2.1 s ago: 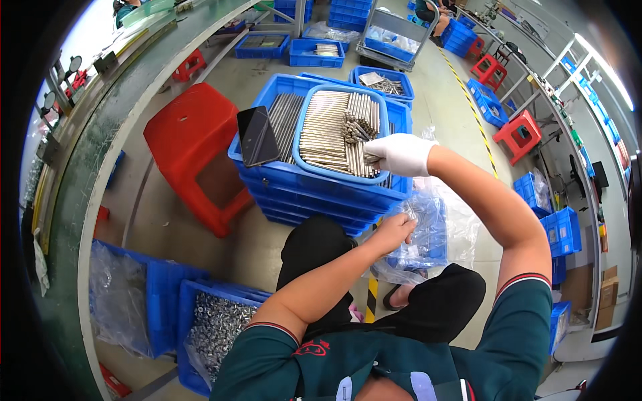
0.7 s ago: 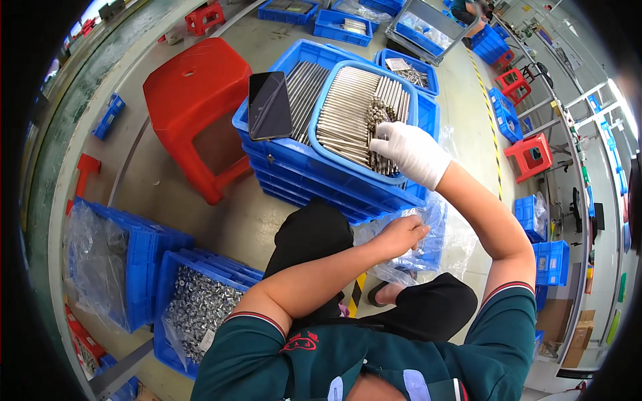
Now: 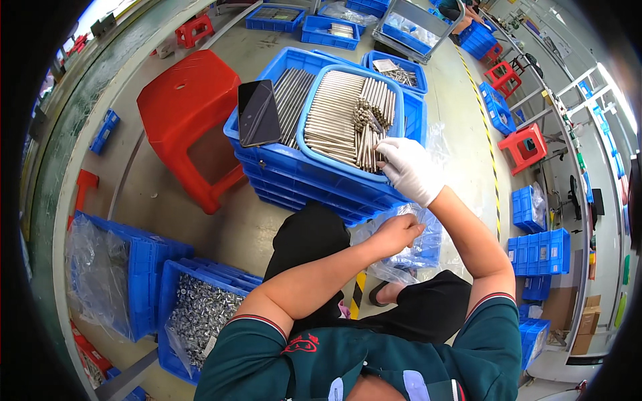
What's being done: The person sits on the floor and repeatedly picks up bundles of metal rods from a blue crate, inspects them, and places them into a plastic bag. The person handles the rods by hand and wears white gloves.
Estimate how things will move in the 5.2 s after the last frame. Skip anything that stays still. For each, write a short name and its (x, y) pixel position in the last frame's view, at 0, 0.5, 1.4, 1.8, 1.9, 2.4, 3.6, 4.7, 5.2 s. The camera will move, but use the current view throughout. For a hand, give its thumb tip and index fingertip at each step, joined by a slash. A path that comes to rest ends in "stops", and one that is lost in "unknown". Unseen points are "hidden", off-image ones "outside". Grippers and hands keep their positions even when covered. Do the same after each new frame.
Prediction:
left hand: (423, 228)/(415, 236) (424, 230)/(414, 238) (427, 237)/(416, 242) (423, 242)/(418, 243) (423, 242)/(418, 244) (424, 242)/(419, 246) (418, 245)/(412, 251) stops
right hand: (384, 165)/(384, 153) (375, 154)/(372, 141) (377, 153)/(369, 143) (441, 168)/(438, 158) (446, 191)/(445, 185) (422, 257)/(422, 254) (401, 223)/(401, 222) (407, 231)/(406, 233) (403, 244)/(404, 244)

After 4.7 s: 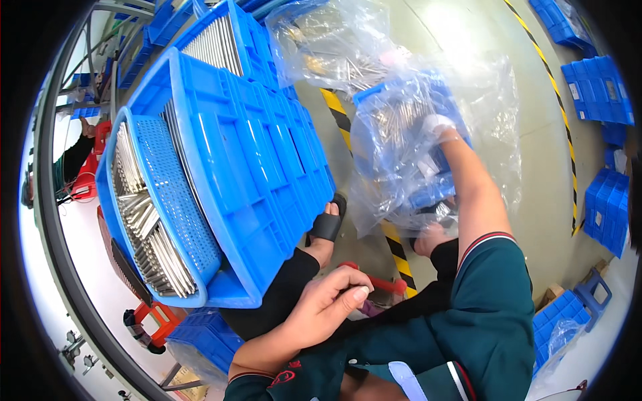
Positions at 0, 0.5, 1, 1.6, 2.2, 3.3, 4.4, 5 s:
bundle of short metal rods: hidden hidden hidden (394, 280) (356, 280) (360, 276) (354, 291) (352, 294)
left hand: (365, 292)/(368, 291) (365, 300)/(369, 297) (360, 307)/(365, 301) (320, 294)/(337, 290) (316, 283)/(327, 284) (306, 283)/(314, 272) (319, 286)/(331, 279) (316, 289)/(332, 281)
right hand: (425, 127)/(426, 127) (429, 146)/(432, 141) (444, 165)/(448, 160) (393, 294)/(403, 289) (361, 293)/(369, 274) (363, 296)/(378, 275) (360, 312)/(373, 292) (361, 315)/(370, 295)

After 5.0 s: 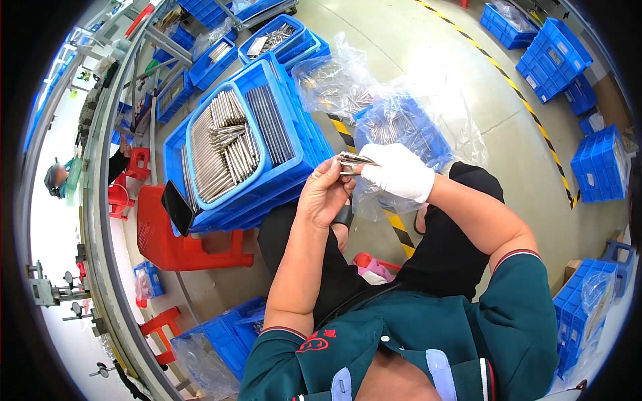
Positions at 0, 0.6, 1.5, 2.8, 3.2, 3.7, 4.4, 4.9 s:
bundle of short metal rods: (356, 162) (354, 166) (356, 169) (376, 138) (343, 73) (354, 99) (353, 105) (369, 163)
left hand: (335, 163)/(344, 159) (330, 163)/(344, 161) (332, 166)/(343, 164) (344, 159)/(347, 164) (362, 180)/(365, 177) (348, 176)/(357, 177) (335, 159)/(343, 154) (348, 157)/(355, 155)
right hand: (363, 170)/(368, 166) (362, 175)/(366, 170) (361, 176)/(368, 172) (380, 142)/(386, 146) (341, 74)/(342, 79) (354, 95)/(353, 96) (353, 106)/(365, 115) (374, 171)/(380, 168)

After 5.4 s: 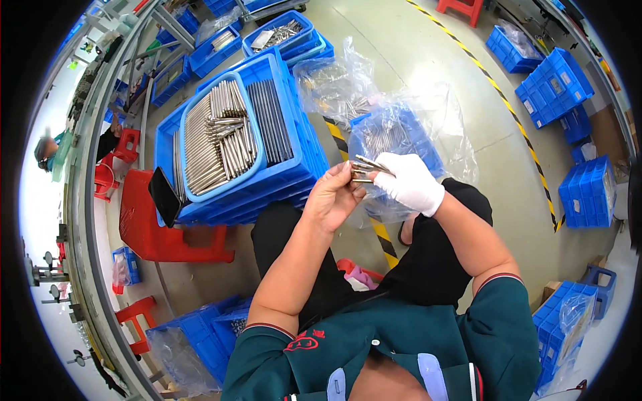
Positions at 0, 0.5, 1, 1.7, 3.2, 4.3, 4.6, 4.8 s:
bundle of short metal rods: (368, 169) (366, 171) (371, 174) (371, 174) (365, 177) (368, 185) (369, 186) (369, 180)
right hand: (374, 176)/(381, 174) (370, 178)/(374, 177) (372, 180)/(376, 179) (375, 180)/(383, 181) (368, 182)/(374, 184) (370, 191)/(377, 189) stops

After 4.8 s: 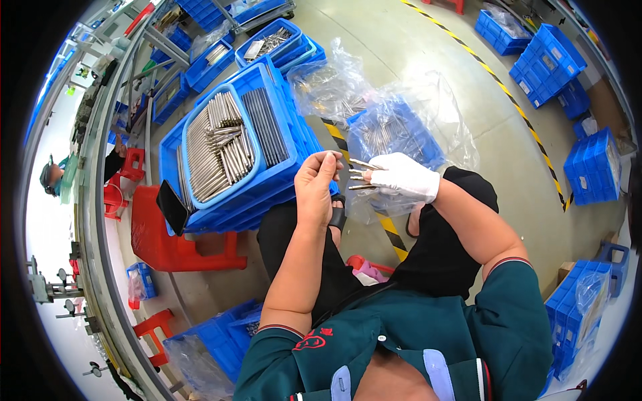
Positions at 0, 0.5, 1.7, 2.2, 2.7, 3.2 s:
bundle of short metal rods: (364, 173) (359, 192) (369, 201) (356, 173) (361, 159) (361, 161)
left hand: (330, 156)/(338, 156) (352, 158)/(363, 157) (352, 159)/(351, 166) (324, 152)/(334, 159) (333, 159)/(346, 156) (336, 163)/(346, 160)
right hand: (365, 180)/(372, 184) (356, 192)/(359, 198) (355, 191)/(363, 207) (363, 176)/(364, 185) (366, 166)/(372, 164) (368, 167)/(374, 165)

